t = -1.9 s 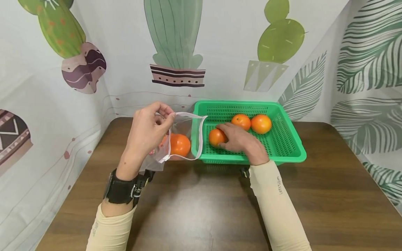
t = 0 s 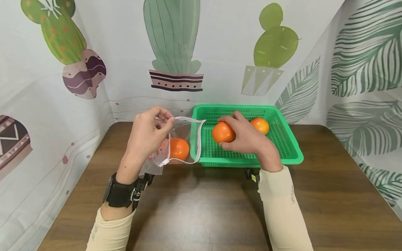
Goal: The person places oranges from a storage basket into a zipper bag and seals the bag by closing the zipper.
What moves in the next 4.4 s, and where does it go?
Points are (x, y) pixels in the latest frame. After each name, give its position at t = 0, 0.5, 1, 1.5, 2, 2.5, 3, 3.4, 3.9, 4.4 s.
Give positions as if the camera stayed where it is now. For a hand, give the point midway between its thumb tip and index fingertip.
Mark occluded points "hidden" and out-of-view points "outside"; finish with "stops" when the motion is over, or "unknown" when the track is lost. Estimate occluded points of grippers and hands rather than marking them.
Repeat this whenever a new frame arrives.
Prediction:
orange: (224, 133) (221, 131) (214, 131) (206, 132) (199, 134) (193, 137) (190, 136) (189, 133) (186, 129) (186, 129)
right hand: (221, 132) (219, 132) (214, 131) (209, 132) (199, 136) (193, 138) (191, 137) (190, 134) (192, 130) (197, 127)

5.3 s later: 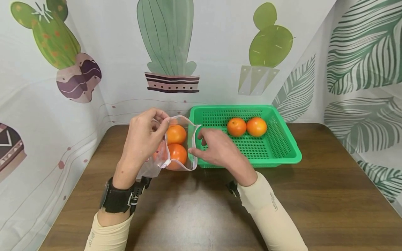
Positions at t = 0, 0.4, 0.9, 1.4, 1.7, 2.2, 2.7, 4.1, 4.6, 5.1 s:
left hand: (169, 120) (169, 120) (168, 119) (164, 117) (156, 113) (148, 111) (147, 112) (150, 104) stops
right hand: (195, 149) (197, 155) (197, 156) (196, 143) (194, 131) (195, 122) (194, 117) (198, 112) (201, 113) (205, 111)

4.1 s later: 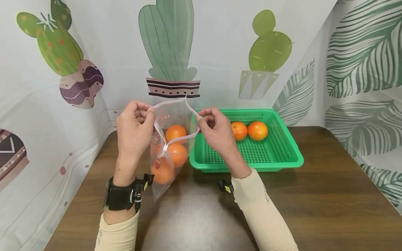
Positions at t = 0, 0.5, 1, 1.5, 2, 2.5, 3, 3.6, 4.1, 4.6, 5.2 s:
orange: (238, 131) (238, 131) (238, 131) (238, 131) (238, 131) (238, 131) (238, 131) (237, 130) (236, 136) (232, 142) (233, 144)
right hand: (199, 117) (202, 117) (206, 115) (215, 117) (221, 125) (229, 125) (233, 133) (235, 134) (235, 135) (232, 142) (233, 146)

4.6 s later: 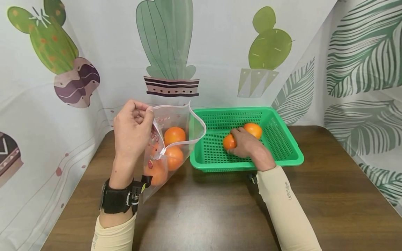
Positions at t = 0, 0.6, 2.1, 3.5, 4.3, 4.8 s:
orange: (231, 142) (232, 144) (234, 132) (223, 124) (197, 125) (188, 129)
left hand: (151, 109) (153, 110) (154, 110) (157, 111) (160, 112) (161, 112)
right hand: (231, 142) (232, 145) (233, 132) (222, 123) (195, 124) (185, 126)

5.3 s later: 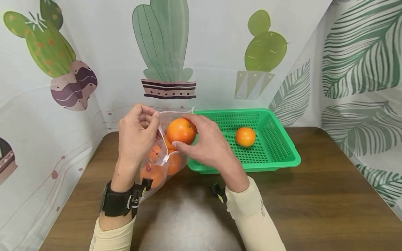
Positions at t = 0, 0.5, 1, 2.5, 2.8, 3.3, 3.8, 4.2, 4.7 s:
orange: (181, 133) (180, 137) (179, 139) (177, 145) stops
right hand: (178, 131) (178, 136) (177, 138) (202, 125) (208, 124) (217, 126) (224, 127) (230, 127) (235, 129)

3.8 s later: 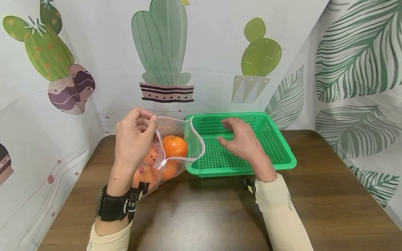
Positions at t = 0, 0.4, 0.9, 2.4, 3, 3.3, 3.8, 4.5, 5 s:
orange: (243, 139) (243, 139) (243, 139) (241, 147) (240, 147) (239, 145) (239, 142) (237, 137) (235, 134)
right hand: (222, 130) (228, 130) (232, 132) (239, 146) (239, 146) (239, 146) (239, 144) (238, 137) (236, 133)

